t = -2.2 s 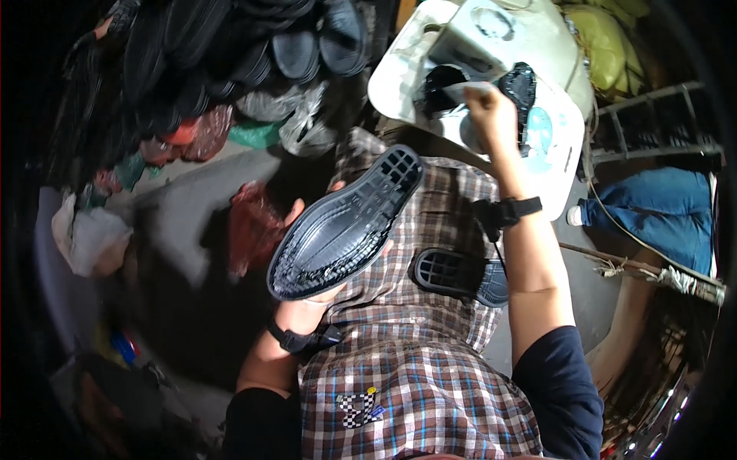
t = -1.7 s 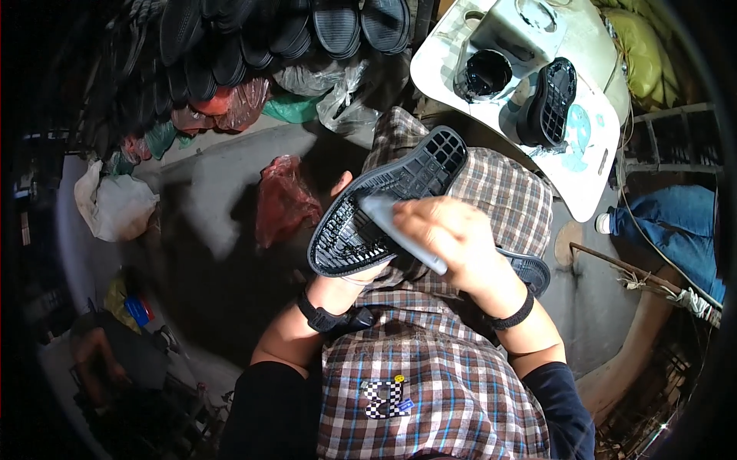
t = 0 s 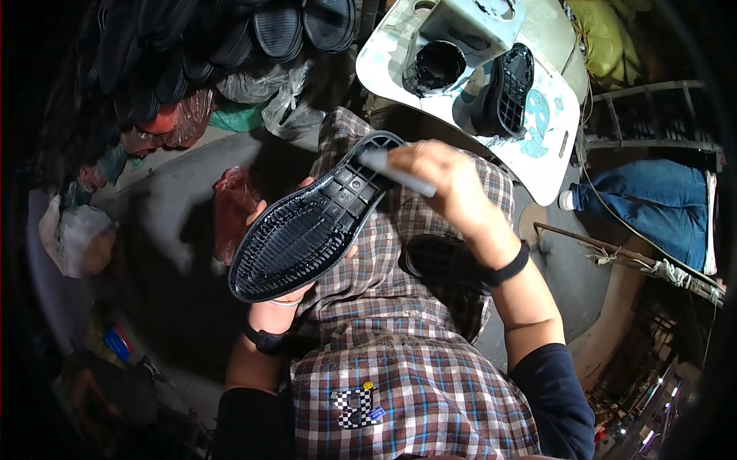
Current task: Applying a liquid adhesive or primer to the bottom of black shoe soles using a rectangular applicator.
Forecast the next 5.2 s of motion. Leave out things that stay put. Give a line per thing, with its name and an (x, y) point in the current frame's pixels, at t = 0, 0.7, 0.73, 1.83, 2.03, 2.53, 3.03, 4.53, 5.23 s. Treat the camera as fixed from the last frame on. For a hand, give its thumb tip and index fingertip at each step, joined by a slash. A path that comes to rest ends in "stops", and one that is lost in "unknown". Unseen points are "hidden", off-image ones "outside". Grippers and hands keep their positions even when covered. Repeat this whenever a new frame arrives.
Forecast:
translucent rectangular applicator brush: (398, 174) (413, 160) (415, 160) (385, 234) (420, 155) (447, 178) (497, 219) (517, 135) (450, 73)
black shoe sole: (317, 221) (327, 224) (328, 225) (335, 232) (333, 231) (329, 231) (477, 147) (522, 95) (522, 95)
black shoe sole: (443, 262) (443, 262) (443, 262) (443, 262) (443, 262) (443, 262) (443, 262) (398, 212) (345, 210)
left hand: (261, 203)/(314, 180) (267, 209)/(322, 182) (268, 210)/(324, 183) (277, 228)/(328, 200) (283, 219)/(325, 192) (277, 207)/(338, 186) (416, 121)/(473, 140) (359, 238)/(369, 190) (323, 247)/(355, 232)
right hand: (413, 183)/(396, 159) (433, 171)/(417, 153) (435, 173)/(419, 155) (391, 244)/(383, 226) (423, 175)/(414, 160) (460, 185)/(445, 174) (521, 224)/(491, 176) (533, 136)/(516, 131) (449, 70)/(452, 70)

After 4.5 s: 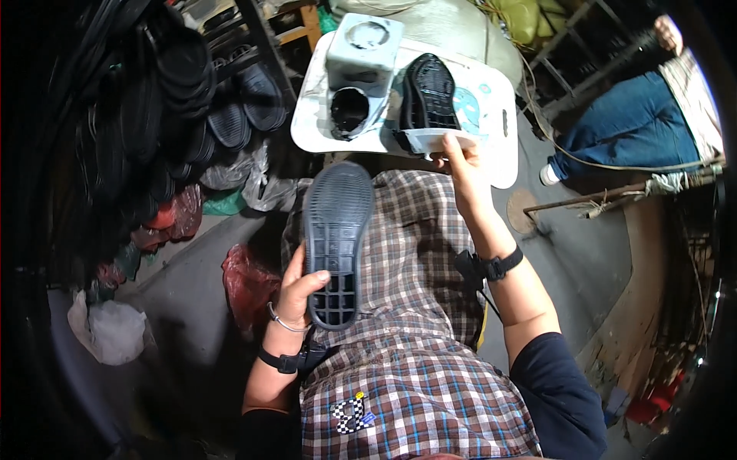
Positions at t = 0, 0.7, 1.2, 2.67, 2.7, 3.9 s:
translucent rectangular applicator brush: (438, 140) (371, 111) (327, 213) (324, 236) (321, 249) (311, 261)
black shoe sole: (337, 244) (321, 261) (321, 266) (318, 255) (317, 256) (323, 283)
left hand: (324, 275)/(327, 235) (306, 292)/(335, 274) (315, 303)/(306, 256) (267, 257)/(318, 246) (268, 257)/(319, 247) (283, 298)/(331, 287)
right hand: (450, 134)/(437, 137) (368, 109)/(373, 108) (327, 204)/(328, 199) (322, 243)/(322, 235) (321, 244)/(322, 236) (331, 259)/(305, 253)

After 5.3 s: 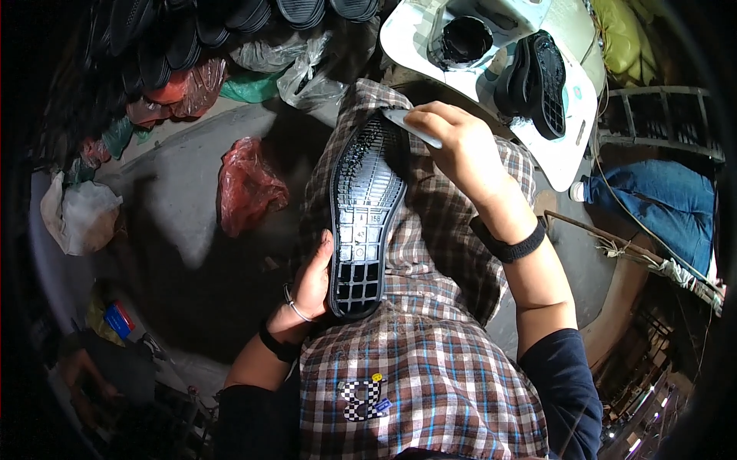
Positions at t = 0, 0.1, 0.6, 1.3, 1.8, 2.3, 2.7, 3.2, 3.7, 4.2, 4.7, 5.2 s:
translucent rectangular applicator brush: (412, 127) (406, 160) (403, 131) (494, 49) (500, 67) (345, 223) (360, 209) (473, 46) (392, 211) (346, 254) (474, 85) (481, 74)
black shoe sole: (365, 214) (364, 214) (367, 217) (329, 148) (330, 171) (333, 182) (340, 183) (346, 175) (347, 165) (350, 174) (340, 183) (348, 177)
left hand: (321, 230)/(367, 229) (320, 231)/(362, 227) (326, 233)/(368, 226) (316, 212)/(354, 166) (307, 160)/(349, 129) (280, 154)/(357, 138) (292, 151)/(360, 137) (290, 148)/(356, 127) (307, 136)/(362, 119) (299, 146)/(356, 127) (285, 157)/(342, 132) (298, 148)/(357, 131)
right hand: (431, 145)/(409, 119) (427, 171)/(402, 148) (427, 145)/(405, 126) (492, 49)/(496, 45) (515, 63)/(495, 64) (366, 238)/(347, 214) (385, 219)/(361, 191) (471, 47)/(475, 45) (402, 224)/(391, 198) (366, 259)/(346, 242) (476, 91)/(474, 82) (484, 75)/(479, 74)

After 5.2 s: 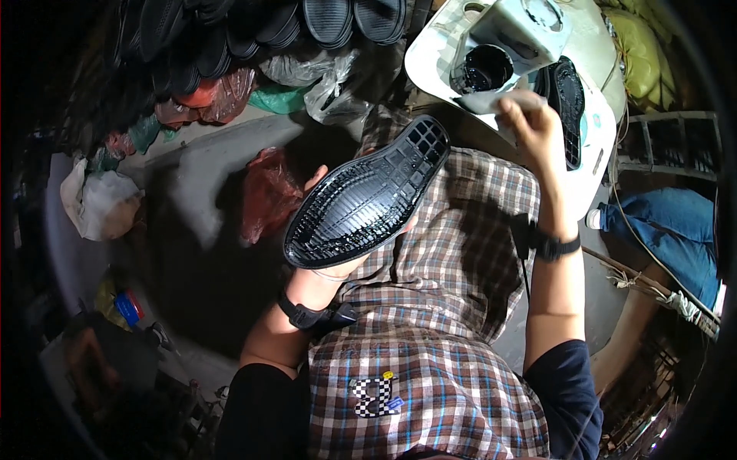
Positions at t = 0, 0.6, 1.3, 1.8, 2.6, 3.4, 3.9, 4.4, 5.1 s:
translucent rectangular applicator brush: (497, 102) (353, 269) (422, 184) (440, 155) (465, 167) (419, 218) (433, 188) (351, 301) (508, 204)
black shoe sole: (367, 197) (373, 206) (355, 207) (350, 202) (362, 210) (363, 219) (363, 217) (367, 213) (389, 175)
left hand: (323, 166)/(379, 153) (324, 183)/(376, 163) (299, 187)/(353, 167) (283, 188)/(341, 165) (304, 202)/(367, 172) (350, 221)/(371, 187) (337, 193)/(377, 177) (345, 184)/(389, 174) (329, 167)/(378, 161)
right hand: (500, 104)/(496, 102) (373, 282)/(359, 264) (440, 195)/(426, 174) (453, 174)/(437, 144) (480, 183)/(467, 159) (436, 231)/(420, 210) (430, 207)/(424, 195) (367, 306)/(346, 292) (541, 203)/(503, 168)

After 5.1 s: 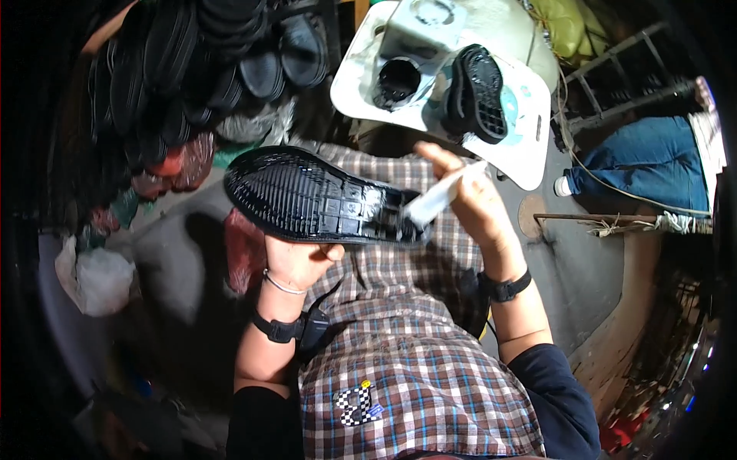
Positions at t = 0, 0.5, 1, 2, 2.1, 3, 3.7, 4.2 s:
translucent rectangular applicator brush: (441, 193) (500, 167) (496, 116) (500, 94) (493, 91) (496, 129) stops
black shoe sole: (322, 198) (494, 118) (486, 76) (485, 71) (485, 71) (485, 71) (504, 77) (564, 128)
stack of black shoe soles: (461, 99) (461, 99) (465, 93) (476, 79) (476, 79) (476, 79) (494, 81) (546, 145)
left hand: (276, 206)/(316, 190) (427, 83)/(481, 102) (449, 88)/(450, 97) (398, 109)/(393, 107) (394, 112)/(389, 110) (408, 126)/(406, 116) (473, 96)/(455, 98) (519, 134)/(481, 96)
right hand: (467, 181)/(427, 162) (523, 170)/(508, 143) (517, 119)/(499, 101) (512, 98)/(493, 96) (507, 92)/(487, 91) (522, 152)/(510, 152) (505, 95)/(481, 88) (533, 188)/(504, 181)

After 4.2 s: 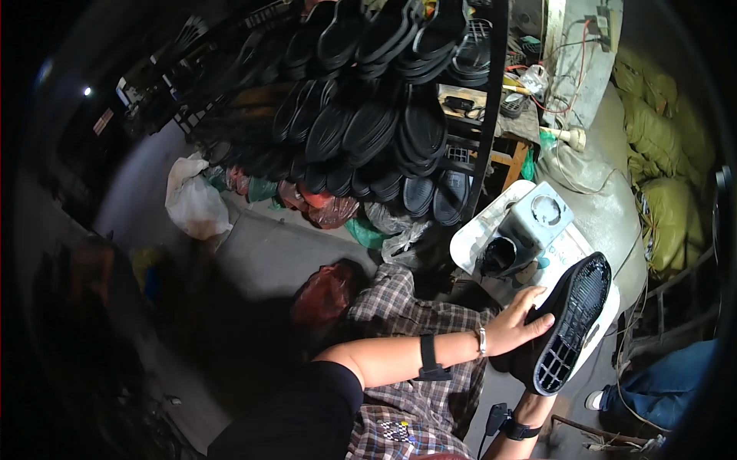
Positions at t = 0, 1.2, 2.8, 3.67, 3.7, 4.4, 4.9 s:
black shoe sole: (572, 323) (253, 187) hidden hidden hidden hidden hidden
stack of black shoe soles: (549, 328) (242, 209) hidden hidden hidden hidden hidden
left hand: (549, 321)/(543, 287) (234, 247)/(259, 238) (202, 65)/(202, 51) (285, 186)/(293, 186) (285, 181)/(292, 180) (313, 198)/(326, 205) (306, 192)/(318, 208)
right hand: (552, 376)/(533, 361) (339, 208)/(349, 196) (386, 171)/(387, 194) (352, 234)/(353, 237) (361, 240)/(362, 242) (415, 290)/(410, 289) (408, 281)/(401, 280)

